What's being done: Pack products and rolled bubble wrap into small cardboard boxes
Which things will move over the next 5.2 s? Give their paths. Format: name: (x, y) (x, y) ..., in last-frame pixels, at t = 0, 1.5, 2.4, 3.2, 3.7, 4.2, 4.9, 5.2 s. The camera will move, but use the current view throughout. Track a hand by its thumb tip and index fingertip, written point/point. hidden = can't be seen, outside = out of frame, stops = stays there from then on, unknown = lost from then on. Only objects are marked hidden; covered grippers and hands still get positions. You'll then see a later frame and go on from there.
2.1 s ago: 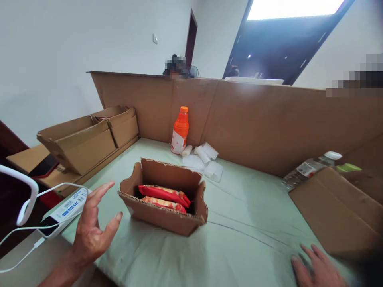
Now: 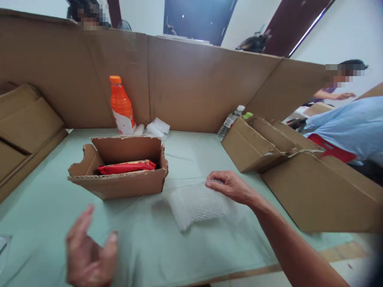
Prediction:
small cardboard box with two red packets: (121, 171) (121, 171) (121, 171) (121, 171) (121, 171) (121, 171) (124, 172) (124, 164)
bubble wrap strip: (196, 204) (178, 195) (179, 214) (178, 219) (170, 228) (172, 255) (124, 149) (121, 155)
left hand: (120, 220)/(94, 203) (165, 222)/(158, 201) (164, 236)/(172, 224) (169, 236)/(174, 219) (159, 237)/(155, 214) (164, 262)/(165, 223) (96, 195)/(93, 173) (97, 189)/(91, 169)
right hand: (204, 182)/(208, 188) (189, 213)/(183, 201) (191, 239)/(185, 230) (190, 242)/(183, 233) (185, 240)/(175, 231) (179, 260)/(174, 242) (135, 150)/(139, 153) (134, 156)/(130, 157)

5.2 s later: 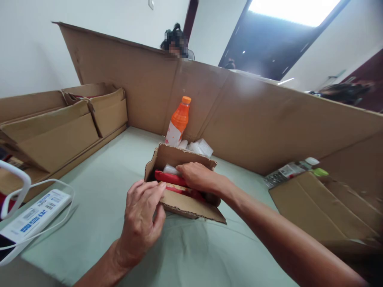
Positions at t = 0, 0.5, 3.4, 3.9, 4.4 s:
small cardboard box with red and beige snack bags: (54, 140) (54, 140) (54, 140) (43, 128) (102, 159)
left hand: (156, 201)/(166, 184) (148, 199)/(140, 180) unknown
right hand: (185, 176)/(178, 174) (201, 217)/(201, 198) (196, 238)/(191, 226) unknown

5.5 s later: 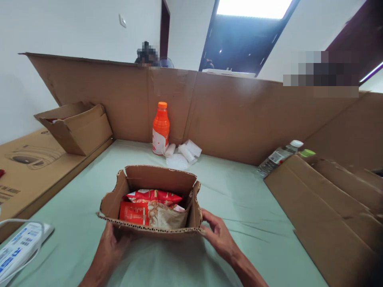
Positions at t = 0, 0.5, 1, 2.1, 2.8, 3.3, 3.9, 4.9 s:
small cardboard box with red and beige snack bags: (153, 207) (152, 209) (151, 210) (151, 219) stops
long bubble wrap strip: (193, 149) (192, 146) (215, 160) hidden (227, 254) (219, 256) (217, 239) (213, 270)
right hand: (196, 222)/(187, 211) (202, 158)/(196, 152) (247, 163)/(247, 160) unknown

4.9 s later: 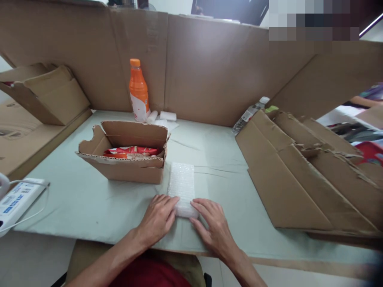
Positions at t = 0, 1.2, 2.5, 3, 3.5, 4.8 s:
small cardboard box with red and beige snack bags: (129, 155) (129, 155) (132, 153) (141, 159) (186, 174) (256, 138)
long bubble wrap strip: (183, 191) (178, 199) (127, 165) (134, 165) (176, 177) hidden
left hand: (172, 209)/(180, 201) (166, 207)/(157, 187) (102, 169)/(105, 156) (103, 181)/(95, 169) (153, 175)/(151, 163) (233, 164)/(228, 148)
right hand: (194, 216)/(189, 206) (188, 210)/(183, 203) (137, 158)/(141, 164) (173, 176)/(174, 162) (207, 213)/(217, 192) (234, 174)/(245, 164)

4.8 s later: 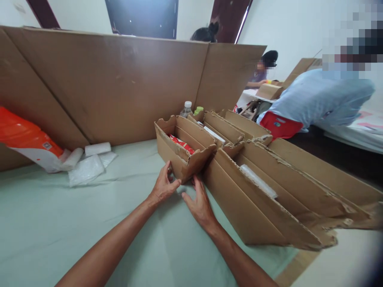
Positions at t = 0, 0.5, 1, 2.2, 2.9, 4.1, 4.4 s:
small cardboard box with red and beige snack bags: (183, 149) (173, 151) stops
bubble wrap strip: (87, 170) (87, 170) (87, 170) (87, 170) (87, 170) (77, 237) (78, 268)
left hand: (180, 181)/(171, 161) (148, 265)/(156, 240) (49, 264)/(63, 240) outside outside outside outside
right hand: (184, 191)/(192, 174) (180, 196)/(179, 190) unknown

